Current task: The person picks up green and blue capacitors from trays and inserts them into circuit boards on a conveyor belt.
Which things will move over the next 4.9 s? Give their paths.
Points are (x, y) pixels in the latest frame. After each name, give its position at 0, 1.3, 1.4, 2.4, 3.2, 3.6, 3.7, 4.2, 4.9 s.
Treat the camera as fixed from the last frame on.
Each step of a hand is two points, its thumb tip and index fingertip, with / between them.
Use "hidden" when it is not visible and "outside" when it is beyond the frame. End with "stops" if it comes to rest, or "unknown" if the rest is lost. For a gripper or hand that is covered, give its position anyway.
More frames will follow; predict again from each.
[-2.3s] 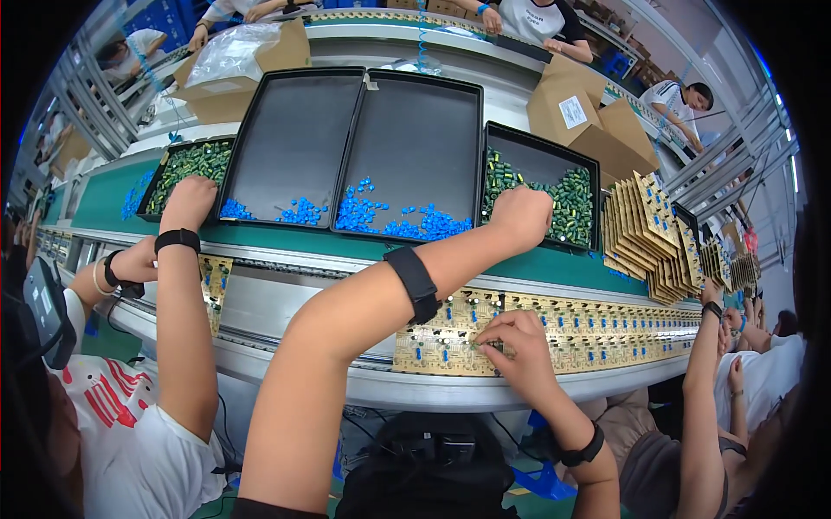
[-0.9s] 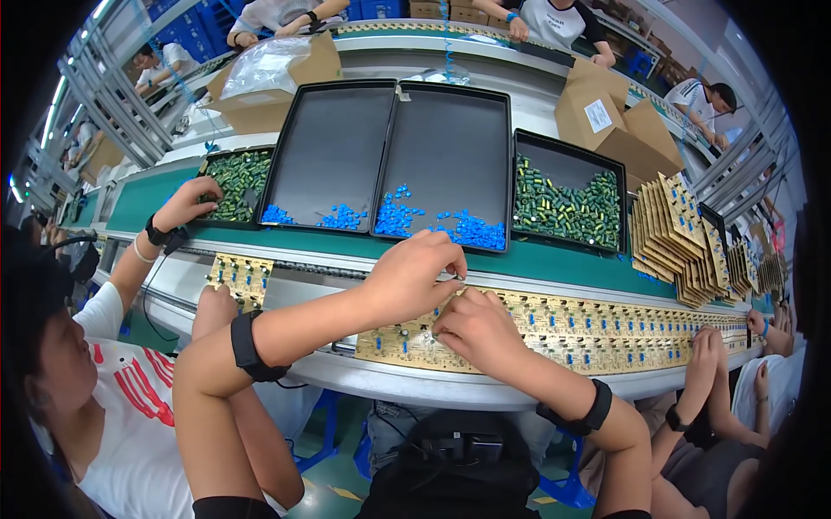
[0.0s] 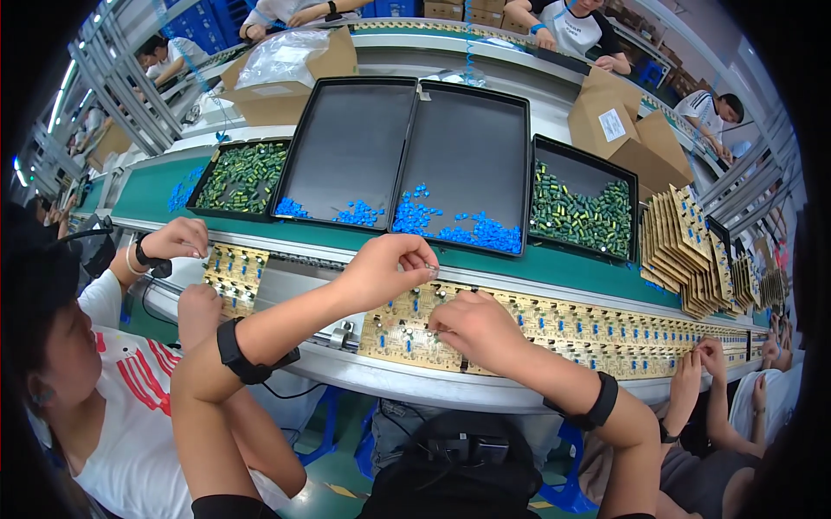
green capacitor: (431, 269) (377, 316) (377, 316) hidden hidden hidden hidden hidden hidden
green capacitor: hidden (556, 221) (559, 218) (547, 231) (579, 297) (550, 313) stops
left hand: (432, 273)/(431, 269) (375, 318)/(369, 314) (375, 319)/(369, 314) (375, 324)/(370, 322) (352, 291)/(354, 285) (549, 208)/(554, 203) (554, 214)/(560, 211) (558, 225)/(568, 217) (520, 235)/(535, 220)
right hand: (441, 338)/(437, 331) (558, 228)/(563, 221) (561, 224)/(565, 218) (551, 234)/(562, 229) (581, 298)/(573, 285) (552, 317)/(550, 307) (548, 322)/(547, 312) (549, 326)/(549, 316) (548, 318)/(551, 311)

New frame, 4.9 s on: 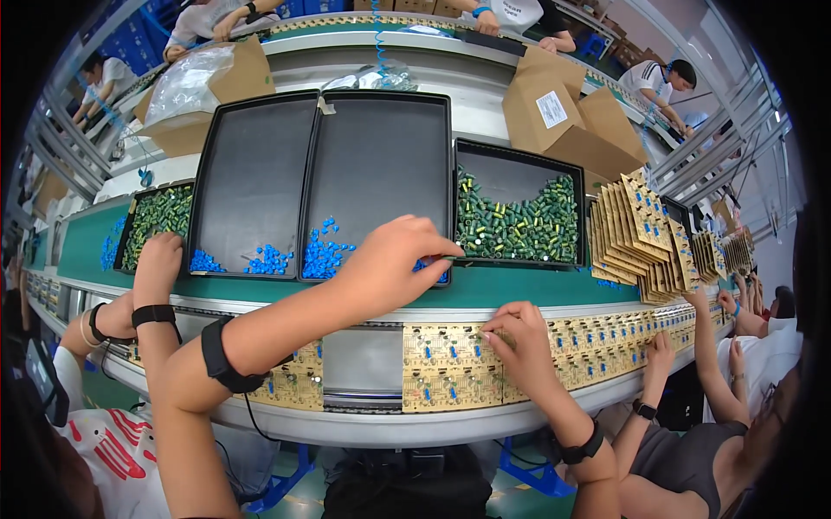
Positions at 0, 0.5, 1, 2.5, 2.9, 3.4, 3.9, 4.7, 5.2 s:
green capacitor: (460, 249) (425, 297) (413, 318) hidden (411, 336) (411, 336) (411, 336) hidden hidden
green capacitor: hidden hidden hidden (477, 225) (508, 322) (501, 336) (491, 335) (478, 334) hidden
green capacitor: hidden hidden hidden hidden hidden hidden hidden (450, 315) (414, 327)
left hand: (441, 264)/(458, 245) (420, 297)/(428, 294) (415, 325)/(419, 318) (401, 339)/(408, 334) (465, 269)/(474, 261) (489, 241)/(495, 235) (484, 261)/(487, 255) (451, 314)/(455, 315) (411, 331)/(412, 326)
right hand: (488, 339)/(490, 332) (477, 342)/(478, 333) (486, 229)/(501, 218) (471, 229)/(478, 221) (506, 323)/(500, 314) (507, 337)/(506, 328) (497, 338)/(503, 332) (478, 340)/(484, 335) (486, 247)/(499, 236)

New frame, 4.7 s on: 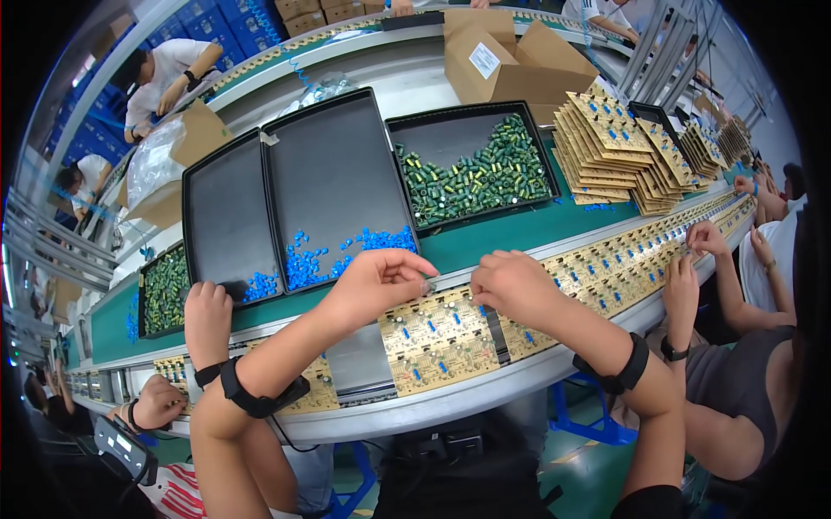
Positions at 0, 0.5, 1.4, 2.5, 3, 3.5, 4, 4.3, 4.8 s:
green capacitor: (430, 285) (407, 308) hidden hidden hidden hidden hidden hidden hidden
green capacitor: hidden hidden (452, 194) (492, 339) (490, 333) hidden hidden hidden hidden
green capacitor: hidden hidden hidden hidden hidden (412, 305) (415, 342) (416, 347) hidden
left hand: (429, 284)/(436, 284) (406, 312)/(404, 307) (407, 319)/(406, 313) (453, 201)/(457, 201) (454, 261)/(451, 253) (411, 304)/(422, 297) (417, 348)/(412, 341) (417, 353)/(408, 348) (416, 356)/(408, 354)
right hand: (477, 304)/(482, 296) (457, 211)/(467, 196) (456, 193)/(458, 188) (498, 344)/(491, 335) (492, 344)/(486, 334) (474, 296)/(475, 283) (450, 208)/(459, 194) (453, 208)/(453, 192) (454, 191)/(457, 178)

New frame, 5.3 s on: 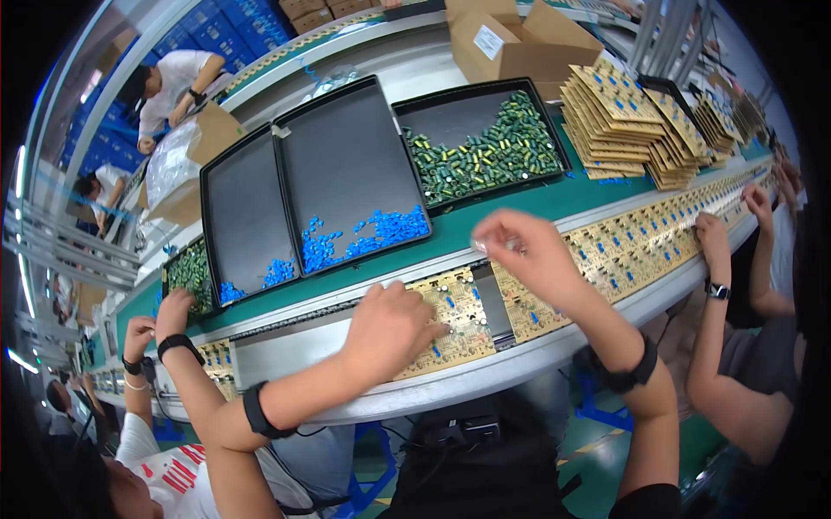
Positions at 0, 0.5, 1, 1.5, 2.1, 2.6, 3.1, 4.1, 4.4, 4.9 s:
green capacitor: (479, 245) (497, 317) (474, 326) (450, 324) hidden hidden hidden hidden hidden hidden
green capacitor: hidden hidden hidden (431, 258) (394, 335) (401, 341) hidden hidden hidden hidden
blue capacitor: hidden hidden hidden hidden hidden hidden (404, 230) (476, 344) (476, 345) hidden
left hand: (436, 324)/(423, 320) (466, 185)/(470, 179) (475, 200)/(466, 188) (425, 265)/(421, 265) (381, 338)/(398, 331) (393, 345)/(402, 341) (395, 352)/(404, 347) (395, 220)/(391, 215) (386, 213)/(387, 206) (372, 226)/(374, 221)
right hand: (481, 248)/(479, 244) (499, 322)/(489, 308) (482, 333)/(477, 323) (461, 330)/(457, 323) (402, 235)/(398, 217) (386, 224)/(391, 217) (407, 235)/(409, 230) (478, 347)/(481, 348) (477, 347)/(482, 350) (471, 343)/(477, 345)

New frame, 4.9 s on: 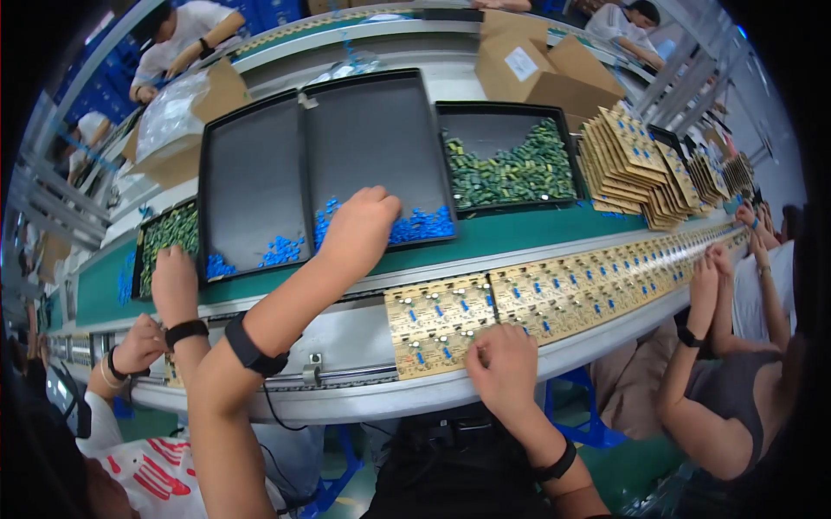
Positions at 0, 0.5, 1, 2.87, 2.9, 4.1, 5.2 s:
green capacitor: hidden hidden hidden (524, 231) (530, 236) (529, 271) hidden
left hand: (386, 218)/(387, 214) (383, 252)/(391, 245) (425, 369)/(447, 355) (363, 370)/(359, 366) (352, 372)/(349, 367) (489, 196)/(485, 184) (470, 194)/(473, 189)
right hand: (473, 345)/(480, 348) (458, 347)/(468, 342) (504, 195)/(511, 188) (521, 235)/(534, 232) (527, 240)/(539, 238) (531, 279)/(533, 270) (519, 273)/(520, 268)

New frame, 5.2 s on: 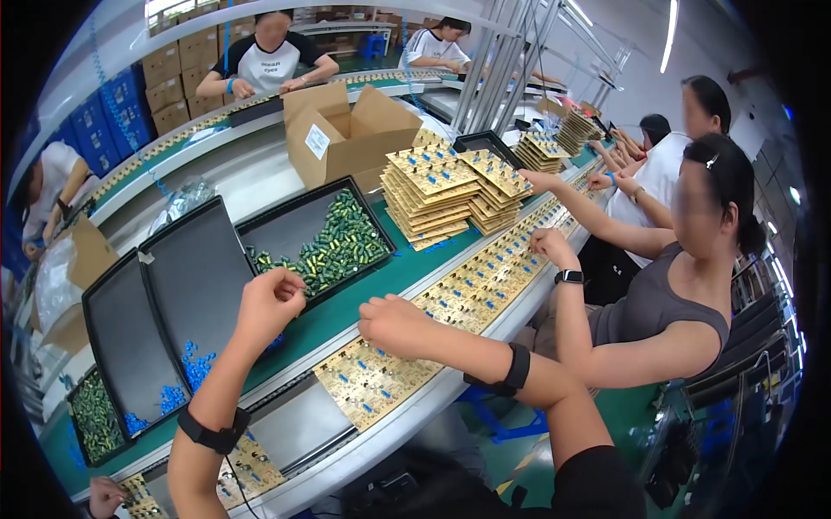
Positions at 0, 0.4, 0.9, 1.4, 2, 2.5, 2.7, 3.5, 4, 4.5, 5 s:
green capacitor: (297, 291) (321, 334) (327, 363) (329, 369) hidden hidden hidden hidden hidden hidden hidden
green capacitor: hidden hidden hidden (315, 252) (340, 279) (400, 327) (401, 328) (386, 334) (380, 340) hidden hidden
green capacitor: hidden hidden hidden hidden hidden hidden hidden (320, 305) (328, 323) (340, 354) hidden
left hand: (297, 294)/(298, 289) (311, 335)/(318, 328) (322, 363)/(328, 358) (322, 372)/(328, 368) (321, 370)/(326, 370) (300, 282)/(307, 276) (301, 284)/(308, 278) (316, 308)/(316, 299) (324, 325)/(328, 319) (340, 359)/(335, 356) (337, 367)/(329, 365)
right hand: (373, 339)/(373, 335) (339, 282)/(346, 269) (320, 272)/(319, 264) (321, 257)/(320, 254) (342, 286)/(344, 278) (400, 328)/(394, 324) (401, 330)/(397, 323) (389, 332)/(392, 327) (382, 345)/(386, 335) (341, 271)/(353, 260) (329, 273)/(332, 264)

